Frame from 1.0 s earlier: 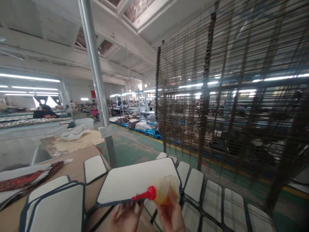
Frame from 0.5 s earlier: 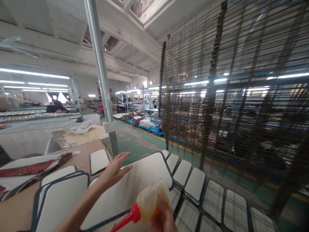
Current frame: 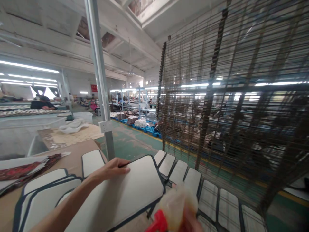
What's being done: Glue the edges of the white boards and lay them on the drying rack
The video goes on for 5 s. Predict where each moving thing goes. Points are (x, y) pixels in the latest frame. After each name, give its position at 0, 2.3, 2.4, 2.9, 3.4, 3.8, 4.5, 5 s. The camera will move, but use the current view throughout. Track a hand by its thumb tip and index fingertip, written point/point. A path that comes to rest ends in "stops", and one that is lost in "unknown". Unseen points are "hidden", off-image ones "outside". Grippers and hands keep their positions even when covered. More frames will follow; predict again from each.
glue squeeze bottle with red nozzle: (174, 208) (188, 180) (187, 179) (186, 180) (181, 177) (175, 180) (167, 194) (164, 206)
long white board with dark trim: (113, 198) outside outside (96, 224) (108, 217) (112, 218) outside (107, 227)
left hand: (133, 169)/(137, 170) (107, 187)/(119, 179) (107, 187)/(119, 180) (108, 187)/(119, 177) (114, 187)/(122, 179) (115, 186)/(120, 179) (114, 180)/(115, 180) (115, 173)/(115, 174)
right hand: (185, 199)/(178, 189) (195, 183)/(190, 159) (194, 183)/(191, 160) (190, 181)/(194, 166) (186, 178)/(191, 167) (179, 181)/(184, 167) (171, 193)/(175, 175) (167, 205)/(170, 185)

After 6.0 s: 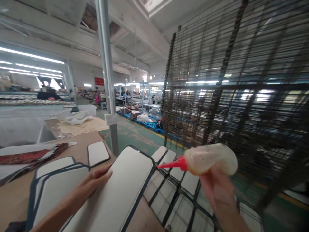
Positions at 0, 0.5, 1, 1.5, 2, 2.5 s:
glue squeeze bottle with red nozzle: (207, 160) (203, 163) (202, 164) (212, 169) (235, 178) (268, 185)
long white board with dark trim: (113, 195) (117, 196) (137, 187) (175, 189) (194, 193) (214, 200)
left hand: (116, 172)/(121, 165) (111, 178)/(120, 167) (138, 167)/(140, 163) (172, 173)/(173, 165) (192, 174)/(186, 164) (212, 177)/(203, 167)
right hand: (214, 161)/(210, 146) (211, 166)/(210, 147) (205, 166)/(205, 153) (215, 171)/(220, 162) (239, 183)/(240, 174) (275, 196)/(274, 187)

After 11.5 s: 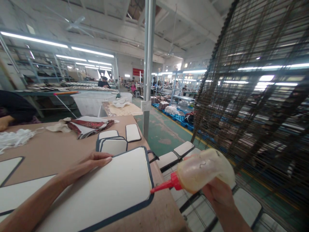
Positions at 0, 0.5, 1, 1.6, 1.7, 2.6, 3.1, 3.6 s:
glue squeeze bottle with red nozzle: (202, 171) (200, 170) (196, 157) (184, 148) (181, 149) (173, 154) (172, 161) (178, 168)
long white board with dark trim: (101, 192) (105, 183) (123, 171) (128, 171) (127, 172) (118, 182) (115, 185) (120, 178)
left hand: (114, 159)/(119, 160) (114, 158)/(118, 156) (119, 157)/(122, 157) (119, 159)/(125, 160) (120, 160)/(124, 161) (116, 159)/(117, 164) (118, 155)/(119, 159) (120, 150)/(123, 152)
right hand: (205, 174)/(206, 157) (205, 170)/(206, 154) (200, 157)/(206, 146) (187, 148)/(190, 141) (186, 148)/(188, 141) (177, 153)/(178, 146) (176, 161)/(175, 150) (184, 168)/(181, 155)

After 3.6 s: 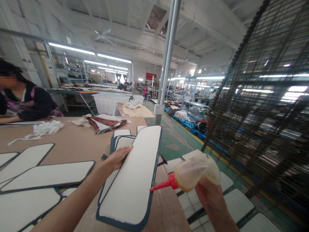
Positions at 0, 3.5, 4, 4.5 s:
glue squeeze bottle with red nozzle: (194, 172) (129, 166) (119, 179) hidden
long white board with dark trim: (134, 174) (111, 153) (102, 163) (97, 165)
left hand: (136, 148)/(138, 150) (114, 168)/(121, 161) (99, 138)/(100, 133) (107, 148)/(111, 149)
right hand: (201, 172)/(197, 160) (136, 166)/(137, 162) (129, 176)/(127, 172) unknown

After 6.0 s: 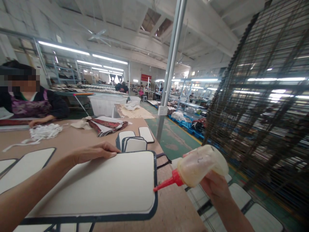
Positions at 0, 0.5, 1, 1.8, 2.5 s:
glue squeeze bottle with red nozzle: (199, 166) (202, 169) (203, 173) (198, 167) (191, 164)
long white board with dark trim: (99, 186) (99, 185) (100, 184) (123, 175) (124, 179)
left hand: (118, 154)/(121, 155) (116, 154)/(123, 159) (113, 154)/(118, 159) (125, 161)/(128, 159) (123, 161)/(126, 162)
right hand: (203, 167)/(197, 147) (203, 172)/(202, 150) (206, 176)/(205, 158) (200, 168)/(212, 161) (193, 165)/(200, 156)

